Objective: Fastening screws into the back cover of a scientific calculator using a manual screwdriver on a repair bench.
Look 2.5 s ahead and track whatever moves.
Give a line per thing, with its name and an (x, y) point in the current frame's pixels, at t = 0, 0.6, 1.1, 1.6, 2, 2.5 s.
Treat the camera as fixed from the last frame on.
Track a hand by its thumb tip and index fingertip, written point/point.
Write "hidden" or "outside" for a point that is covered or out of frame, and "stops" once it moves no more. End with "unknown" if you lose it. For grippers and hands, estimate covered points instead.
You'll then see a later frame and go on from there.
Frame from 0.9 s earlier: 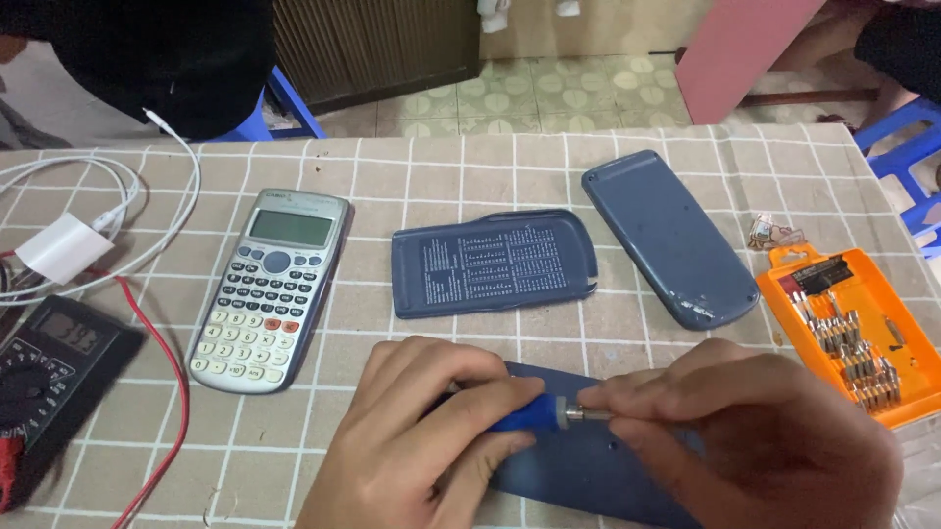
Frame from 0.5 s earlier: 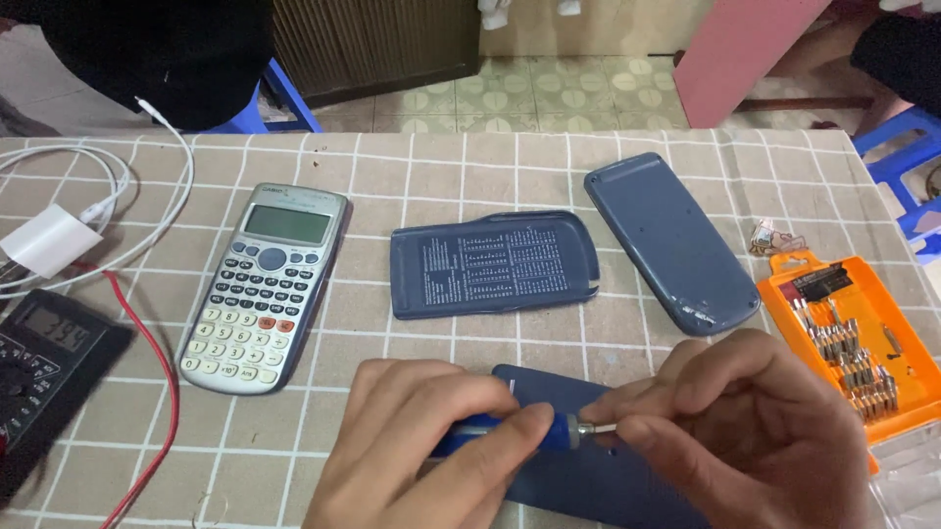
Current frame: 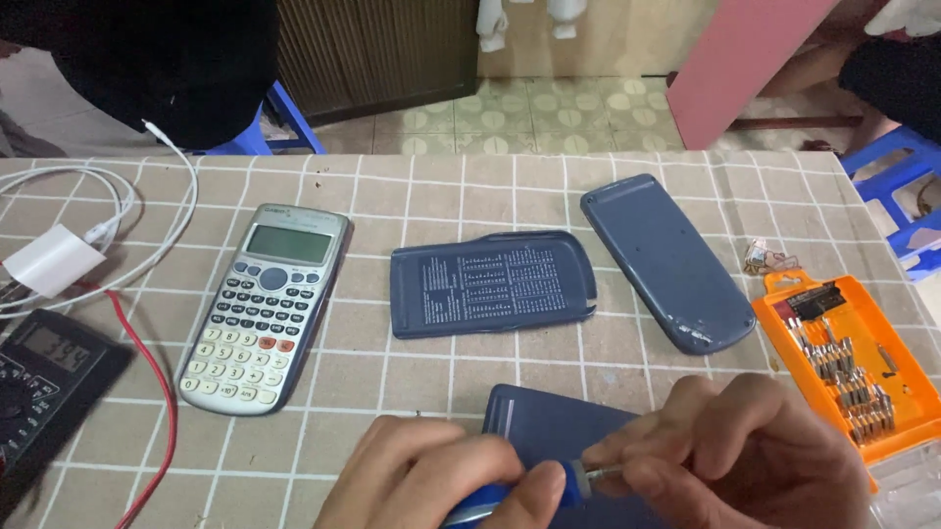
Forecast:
blue screwdriver handle: (522, 492) (535, 490) (497, 468) (469, 421) (483, 426) (485, 425)
small metal screwdriver bit: (606, 473) (605, 471) (577, 451) hidden hidden hidden
left hand: (555, 456)/(513, 474) (570, 458)/(517, 505) (519, 443)/(494, 446) (501, 431)/(499, 370) (517, 399)/(508, 379) (520, 399)/(516, 387)
right hand: (630, 472)/(705, 478) (618, 472)/(648, 478) (597, 442)/(622, 423) (934, 318)/outside outside (925, 358)/(917, 314)

